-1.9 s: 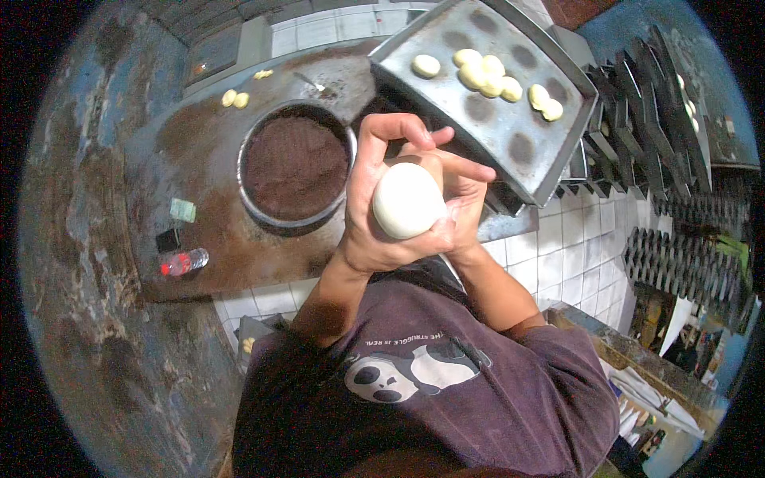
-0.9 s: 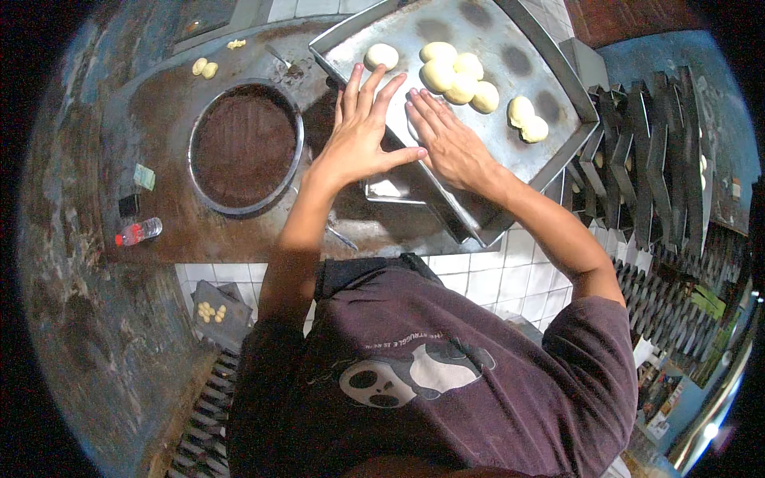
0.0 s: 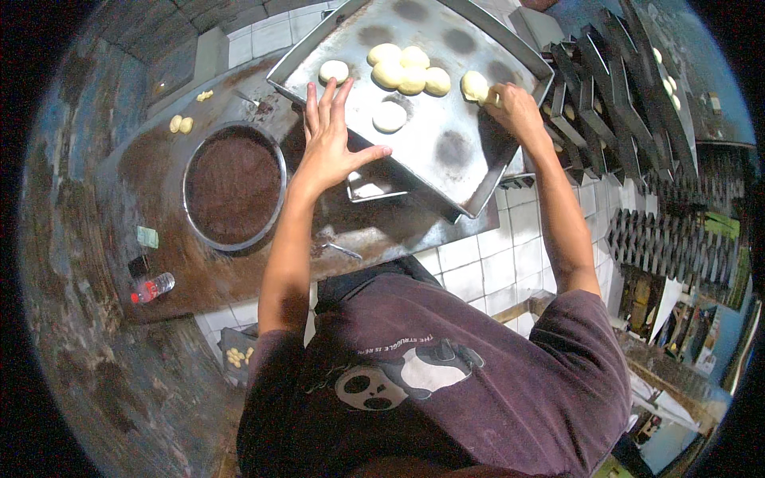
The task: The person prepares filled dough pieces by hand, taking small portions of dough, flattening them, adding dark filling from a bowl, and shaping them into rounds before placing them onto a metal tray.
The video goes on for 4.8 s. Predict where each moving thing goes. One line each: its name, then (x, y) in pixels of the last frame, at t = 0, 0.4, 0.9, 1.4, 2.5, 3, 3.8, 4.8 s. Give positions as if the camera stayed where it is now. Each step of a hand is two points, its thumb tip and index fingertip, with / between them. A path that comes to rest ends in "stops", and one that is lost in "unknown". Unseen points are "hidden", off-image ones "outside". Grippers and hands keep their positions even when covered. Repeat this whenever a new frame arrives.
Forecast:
pale round dough piece: (491, 96) (392, 170) (225, 216) (258, 247) (197, 289) (201, 263) (212, 241) (192, 258)
metal spoon: (342, 250) (342, 250) (342, 250) hidden (263, 220) (190, 260) (335, 237) (252, 310)
left hand: (389, 154)/(350, 81) (355, 135)/(392, 144) (186, 189)/(226, 183) (271, 251)/(261, 222) (209, 284)/(205, 278) (219, 263)/(210, 253) (226, 242)/(221, 234) (190, 238)/(202, 228)
right hand: (487, 107)/(495, 96) (403, 181)/(401, 164) (233, 175)/(241, 173) (291, 205)/(307, 206) (273, 217)/(273, 211) (223, 255)/(207, 249) (343, 239)/(344, 222) (189, 277)/(169, 243)

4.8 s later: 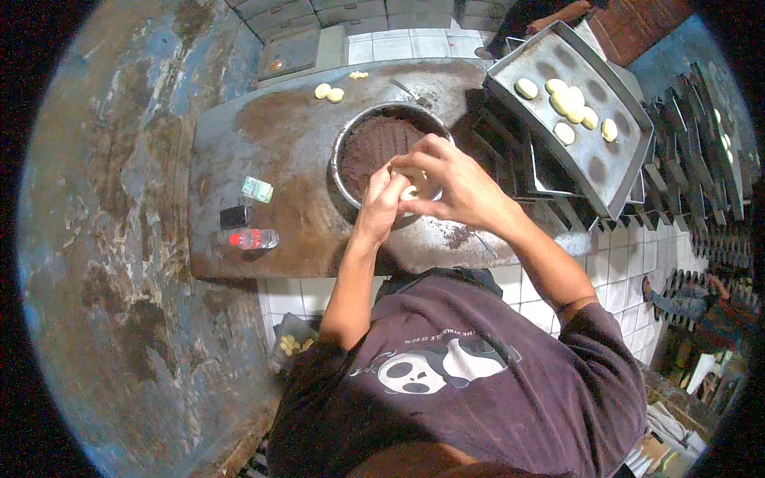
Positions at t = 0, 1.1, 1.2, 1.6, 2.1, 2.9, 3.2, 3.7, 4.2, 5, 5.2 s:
pale round dough piece: (411, 186) (426, 157) (442, 161) (522, 170) (605, 168) (597, 169) stops
pale round dough piece: (608, 129) (608, 129) (608, 129) (608, 129) (608, 129) (608, 129) (603, 132) (559, 138) (479, 153) (348, 232) (338, 240)
left hand: (407, 170)/(417, 167) (443, 149)/(424, 133) (478, 154)/(464, 134) (566, 185)/(545, 120) (611, 176)/(615, 140) (585, 148)/(583, 113) (581, 131)/(570, 106) (547, 102)/(550, 134) (457, 115)/(464, 131) (359, 234)/(346, 225) (352, 241)/(344, 233)
right hand: (408, 202)/(402, 160) (443, 174)/(439, 156) (448, 181)/(453, 154) (533, 188)/(519, 170) (606, 177)/(611, 150) (608, 143)/(607, 125) (603, 134)/(606, 129) (560, 153)/(560, 136) (488, 115)/(478, 124) (483, 243)/(490, 239) (471, 250)/(482, 248)

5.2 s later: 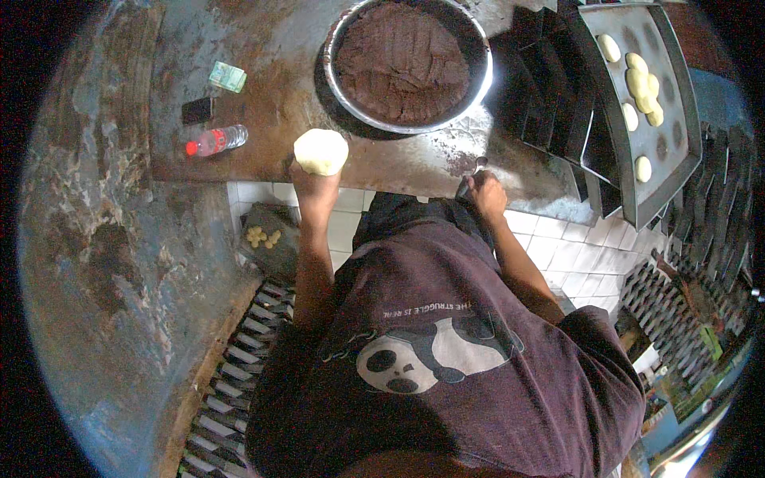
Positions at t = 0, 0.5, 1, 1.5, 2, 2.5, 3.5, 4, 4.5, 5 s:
pale round dough piece: (320, 152) (325, 144) (327, 149) (355, 122) (390, 128) (436, 150) (456, 126) (521, 134) (624, 151) (677, 232)
metal spoon: (472, 174) (428, 114) (418, 109) (374, 128) (494, 169) hidden hidden (496, 184) stops
left hand: (337, 154)/(329, 143) (350, 141)/(340, 138) (352, 149)/(340, 142) (381, 126)/(369, 107) (414, 135)/(405, 123) (451, 183)/(448, 150) (442, 102)/(447, 93) (513, 113)/(513, 93) (650, 169)/(649, 136) (688, 256)/(715, 214)
right hand: (472, 179)/(484, 179) (446, 123)/(437, 106) (422, 114)/(430, 112) (422, 159)/(389, 122) (497, 172)/(503, 165) (450, 162)/(458, 141) (460, 139)/(478, 113) (519, 172)/(542, 104) (612, 165)/(610, 130) (658, 224)/(655, 196)

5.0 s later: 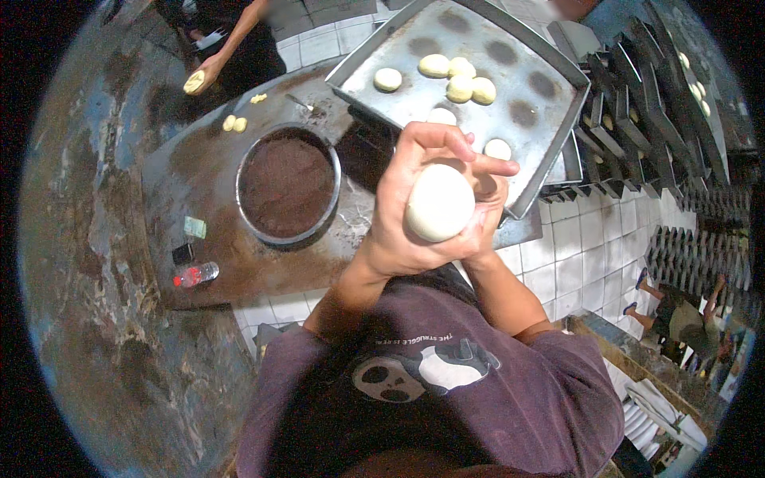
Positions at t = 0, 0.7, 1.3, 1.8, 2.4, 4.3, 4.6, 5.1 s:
pale round dough piece: (439, 202) (504, 60) (498, 48) stops
pale round dough piece: (483, 91) (483, 91) (483, 91) (484, 91) (463, 111) (239, 279) (239, 281) (240, 251)
metal spoon: (400, 249) (400, 249) hidden hidden hidden (264, 207) (283, 221) (238, 249)
left hand: (481, 214)/(450, 138) (487, 110)/(449, 43) (457, 117)/(440, 82) (457, 113)/(446, 89) (434, 84)/(461, 94) (248, 277)/(241, 273) (251, 281)/(245, 275) (255, 252)/(243, 243)
right hand: (433, 210)/(420, 185) (506, 68)/(507, 51) (496, 30)/(494, 29) (491, 105)/(480, 84) (468, 123)/(467, 107) (285, 206)/(275, 199) (295, 217)/(287, 210) (263, 249)/(250, 239)

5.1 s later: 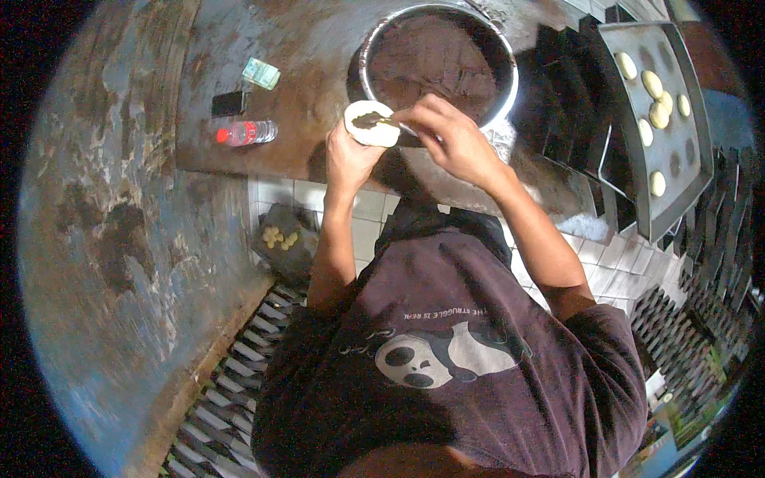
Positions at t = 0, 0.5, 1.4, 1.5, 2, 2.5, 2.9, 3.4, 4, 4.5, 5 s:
pale round dough piece: (372, 123) (414, 123) (577, 170) (600, 190) (636, 189) (662, 183) (683, 207) (680, 187) (680, 174) (679, 165) (679, 165)
pale round dough piece: (665, 103) (665, 103) (665, 103) (665, 103) (665, 103) (665, 103) (665, 103) (665, 103) (665, 103) (655, 96) (694, 166)
metal spoon: (382, 121) (501, 181) (591, 251) (591, 251) hidden hidden hidden hidden hidden hidden hidden
left hand: (390, 132)/(374, 113) (427, 133)/(423, 118) (577, 167)/(578, 161) (585, 165)/(588, 162) (640, 189)/(638, 177) (673, 188)/(671, 159) (696, 233)/(706, 200) (678, 192)/(697, 169) (662, 147)/(669, 119) (652, 156)/(660, 122) (691, 140)/(684, 145)
right hand: (419, 136)/(405, 116) (500, 179)/(501, 177) (586, 216)/(627, 150) (590, 215)/(629, 160) (647, 220)/(679, 179) (663, 197)/(659, 177) (678, 209)/(677, 195) (684, 201)/(694, 179) (661, 150)/(671, 136) (656, 106)/(646, 88) (691, 173)/(689, 155)

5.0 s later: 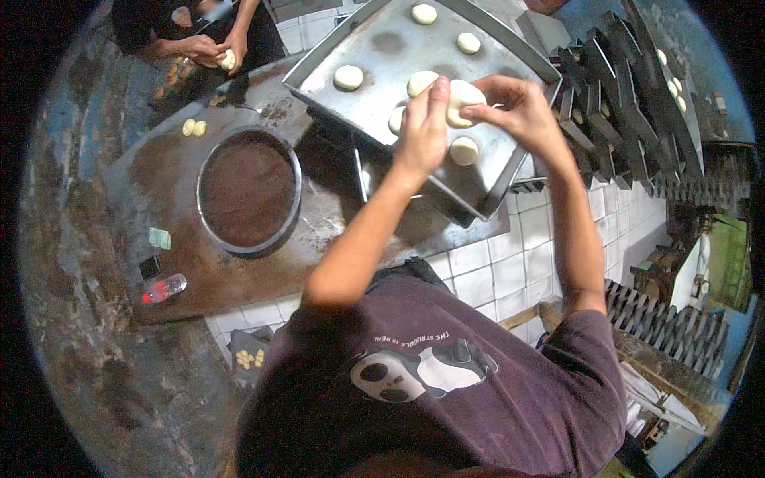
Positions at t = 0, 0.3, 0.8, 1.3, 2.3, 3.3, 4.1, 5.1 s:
pale round dough piece: (463, 103) (381, 141) (245, 224) (248, 265) (209, 284) (232, 249) (222, 251) (214, 235)
metal spoon: hidden hidden hidden (361, 254) (265, 225) (341, 244) hidden (271, 287)
left hand: (433, 81)/(451, 90) (339, 107)/(385, 127) (235, 190)/(259, 165) (261, 270)/(245, 251) (219, 286)/(212, 278) (252, 251)/(246, 245) (227, 249)/(236, 239) (216, 227)/(214, 210)
right hand: (468, 112)/(465, 94) (368, 137)/(383, 127) (231, 190)/(242, 194) (368, 251)/(367, 241) (269, 227)/(267, 221) (334, 253)/(336, 234) (219, 268)/(200, 222) (236, 224)/(237, 212)

